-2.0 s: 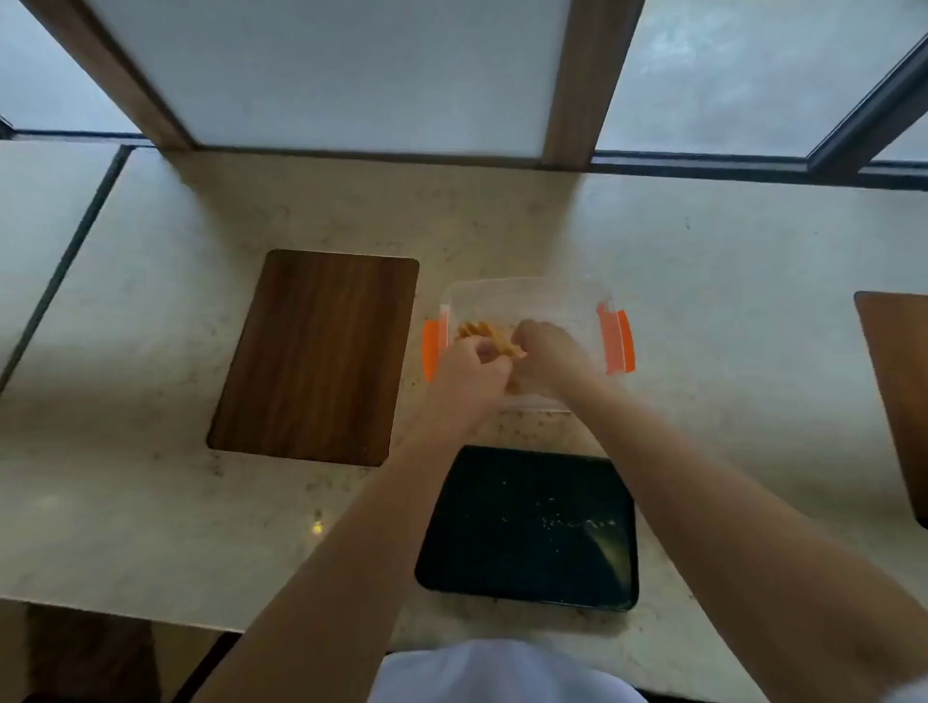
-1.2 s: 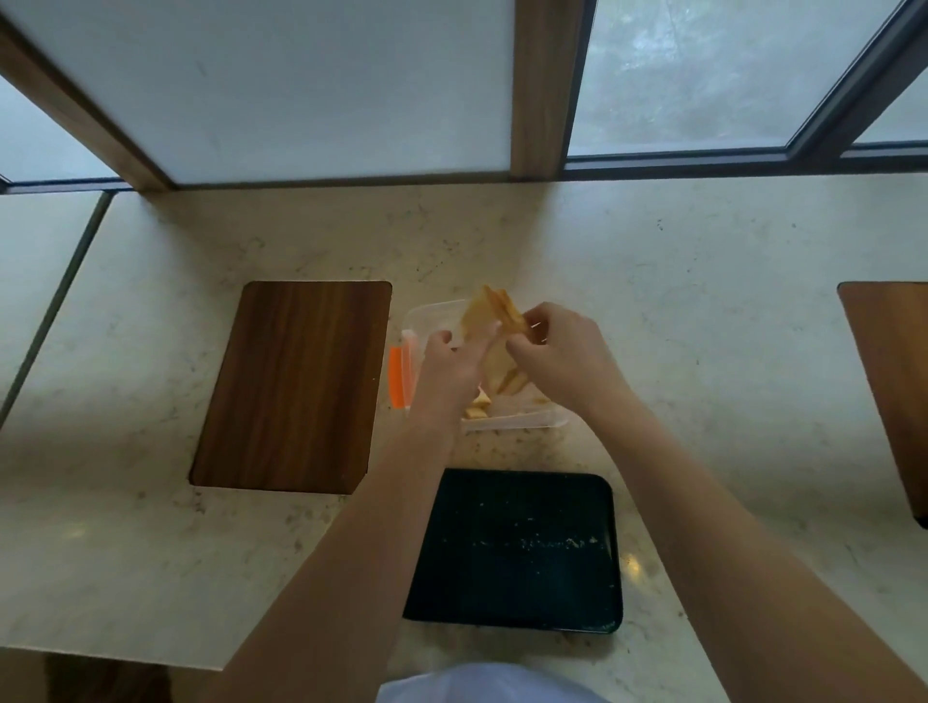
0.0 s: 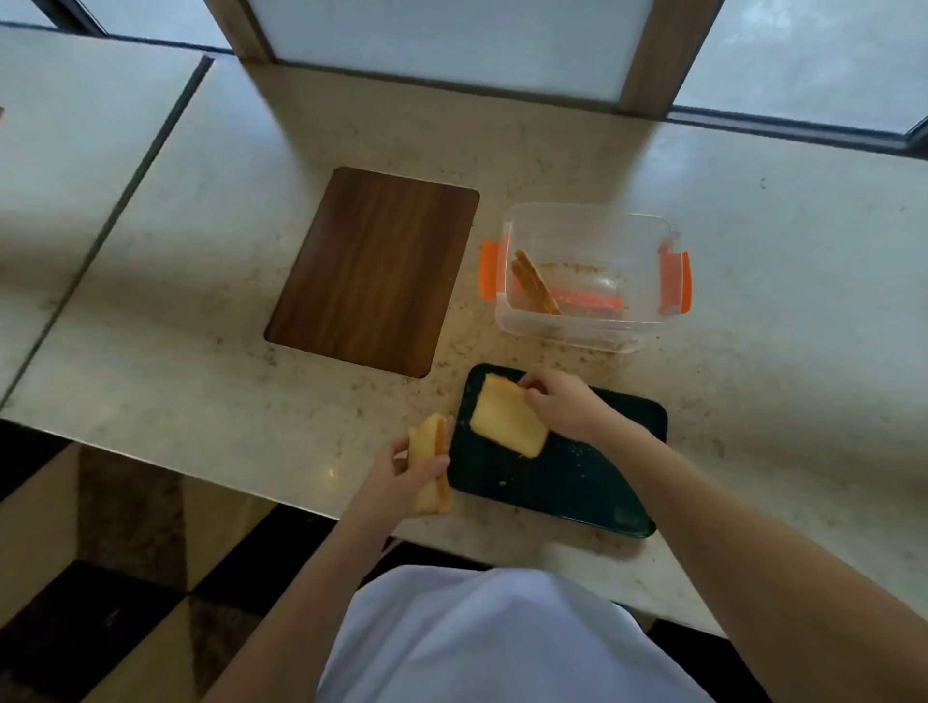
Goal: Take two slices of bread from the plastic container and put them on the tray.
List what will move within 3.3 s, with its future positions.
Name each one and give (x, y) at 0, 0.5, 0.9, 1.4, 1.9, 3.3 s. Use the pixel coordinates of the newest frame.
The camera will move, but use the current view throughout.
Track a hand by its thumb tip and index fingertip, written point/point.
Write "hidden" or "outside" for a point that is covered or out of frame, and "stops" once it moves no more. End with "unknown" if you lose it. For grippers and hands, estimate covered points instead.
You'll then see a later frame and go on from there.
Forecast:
slice of bread: (509, 416) (505, 407) (511, 410) (502, 400) stops
slice of bread: (429, 464) (428, 457) (435, 460) (434, 462) (462, 448) (499, 465)
left hand: (446, 455)/(416, 437) (447, 449)/(408, 426) (454, 458)/(417, 424) (453, 459)/(418, 425) (473, 476)/(444, 413) (461, 456)/(464, 446)
right hand: (525, 387)/(517, 385) (514, 434)/(526, 370) (514, 452)/(545, 394) (507, 434)/(535, 384) (504, 434)/(519, 426) (524, 479)/(537, 456)

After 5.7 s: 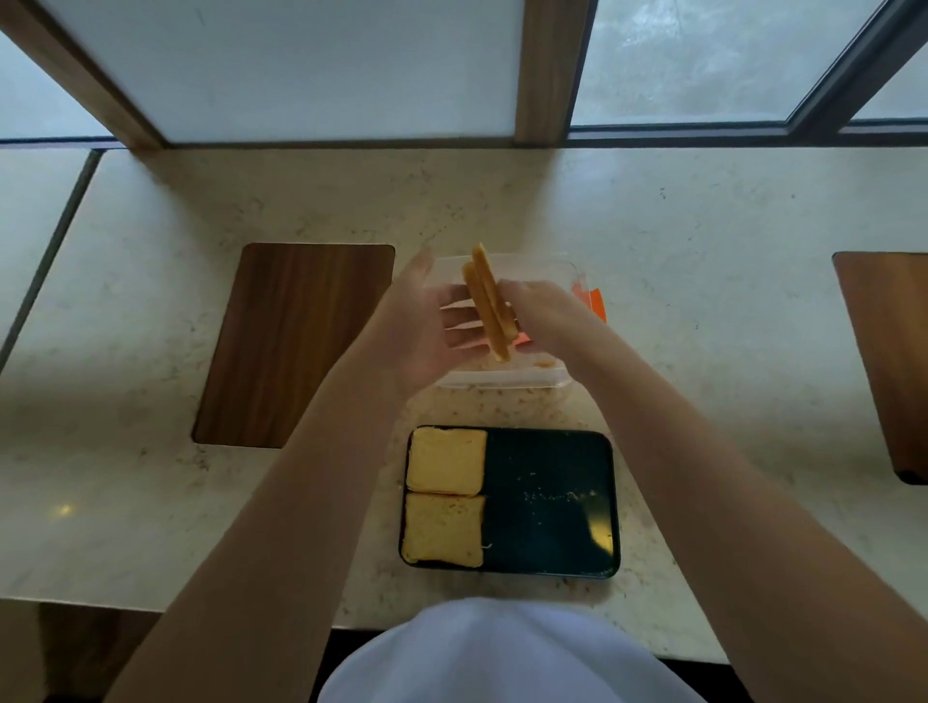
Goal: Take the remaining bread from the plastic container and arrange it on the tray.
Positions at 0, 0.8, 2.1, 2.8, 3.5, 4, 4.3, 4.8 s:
slice of bread: (494, 293) (515, 509) (552, 475) (563, 464) stops
slice of bread: (484, 312) (489, 538) (470, 536) (481, 532) (524, 499) (560, 516) (572, 544) (567, 552)
left hand: (441, 255)/(490, 299) (521, 533)/(473, 479) (496, 524)/(444, 480) (505, 516)/(458, 475) (529, 456)/(508, 453) (528, 489)/(518, 496) (545, 532)/(539, 540) (537, 526)/(519, 499)
right hand: (499, 278)/(487, 312) (512, 487)/(487, 506) (557, 490)/(560, 436) (580, 494)/(557, 451) (552, 519)/(551, 498) (589, 501)/(589, 483) (597, 520)/(607, 503) (600, 532)/(609, 504)

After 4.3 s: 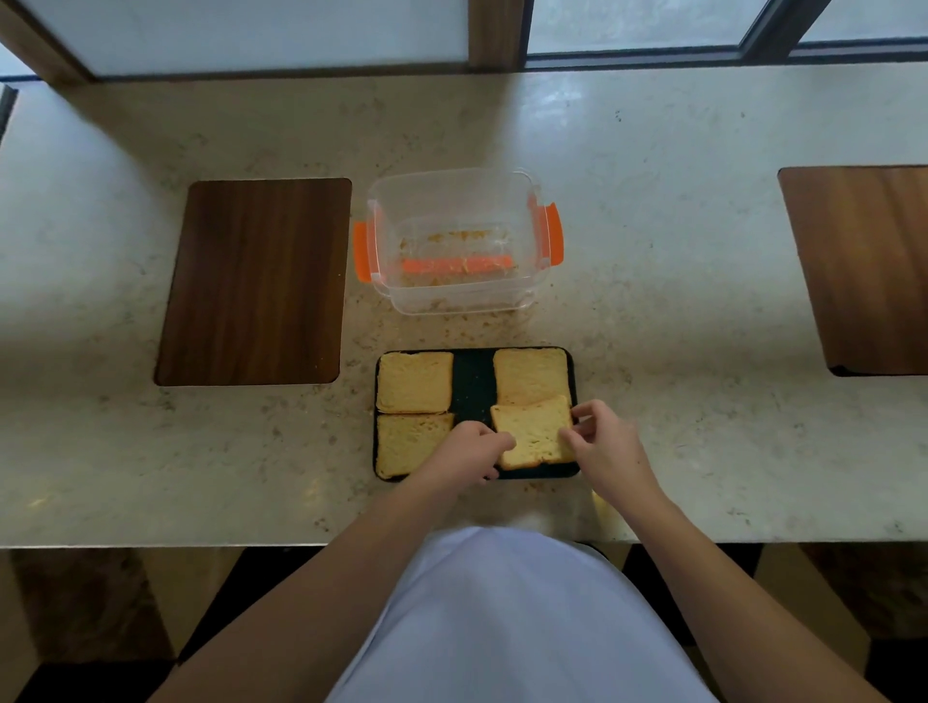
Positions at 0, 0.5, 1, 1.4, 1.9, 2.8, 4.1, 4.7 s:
left hand: (511, 437)/(506, 446) (503, 434)/(487, 415) (512, 432)/(496, 402) (383, 389)/(383, 372) (384, 404)/(392, 394) (402, 401)/(390, 380) (384, 452)/(393, 434) (406, 407)/(395, 389)
right hand: (560, 425)/(569, 411) (562, 435)/(571, 412) (554, 440)/(566, 438) (501, 402)/(500, 386) (436, 403)/(451, 378) (450, 402)/(465, 381) (442, 459)/(454, 438) (463, 429)/(482, 398)

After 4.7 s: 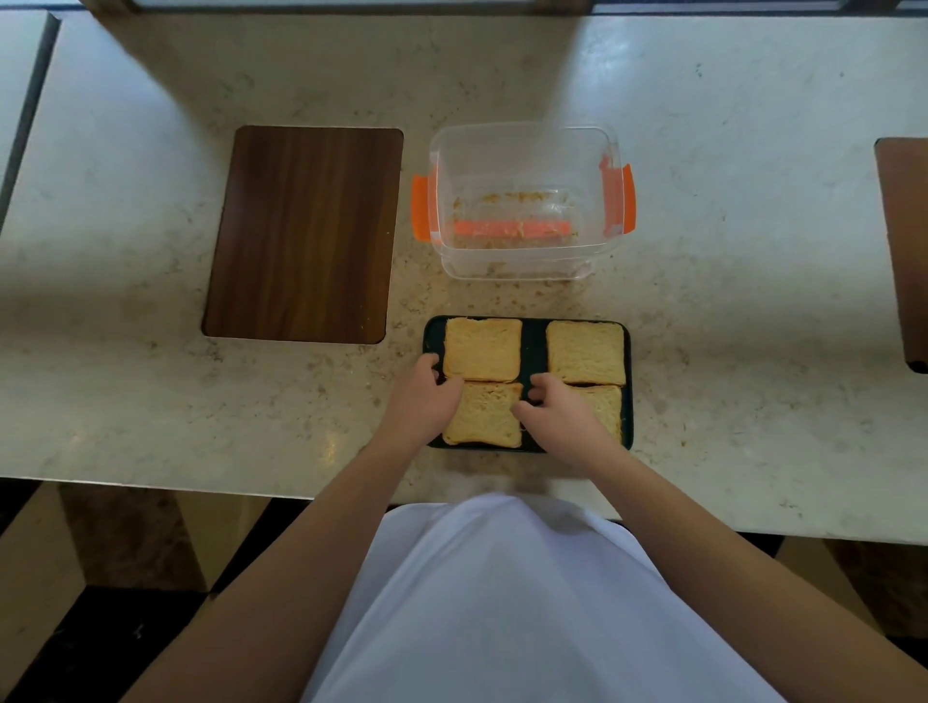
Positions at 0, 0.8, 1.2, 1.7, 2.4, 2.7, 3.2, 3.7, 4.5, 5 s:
slice of bread: (586, 352) (586, 352) (586, 352) (586, 352) (584, 352) (584, 352) (567, 350) stops
slice of bread: (596, 410) (596, 410) (596, 410) (596, 410) (596, 410) (596, 410) (596, 410) (593, 413) (570, 414) (575, 417)
left hand: (458, 374)/(444, 356) (460, 351)/(461, 369) (453, 352)/(450, 370) (461, 355)/(450, 376) (571, 363)/(546, 340) (577, 364)/(556, 344) (559, 356)/(542, 346) (546, 407)/(542, 386) (543, 394)/(520, 378) (560, 366)/(535, 350)
right hand: (514, 400)/(532, 370) (497, 377)/(502, 366) (482, 379)/(492, 368) (494, 382)/(508, 361) (603, 373)/(621, 349) (599, 374)/(623, 349) (585, 371)/(601, 349) (610, 415)/(623, 395) (594, 400)/(607, 384) (589, 379)/(600, 359)

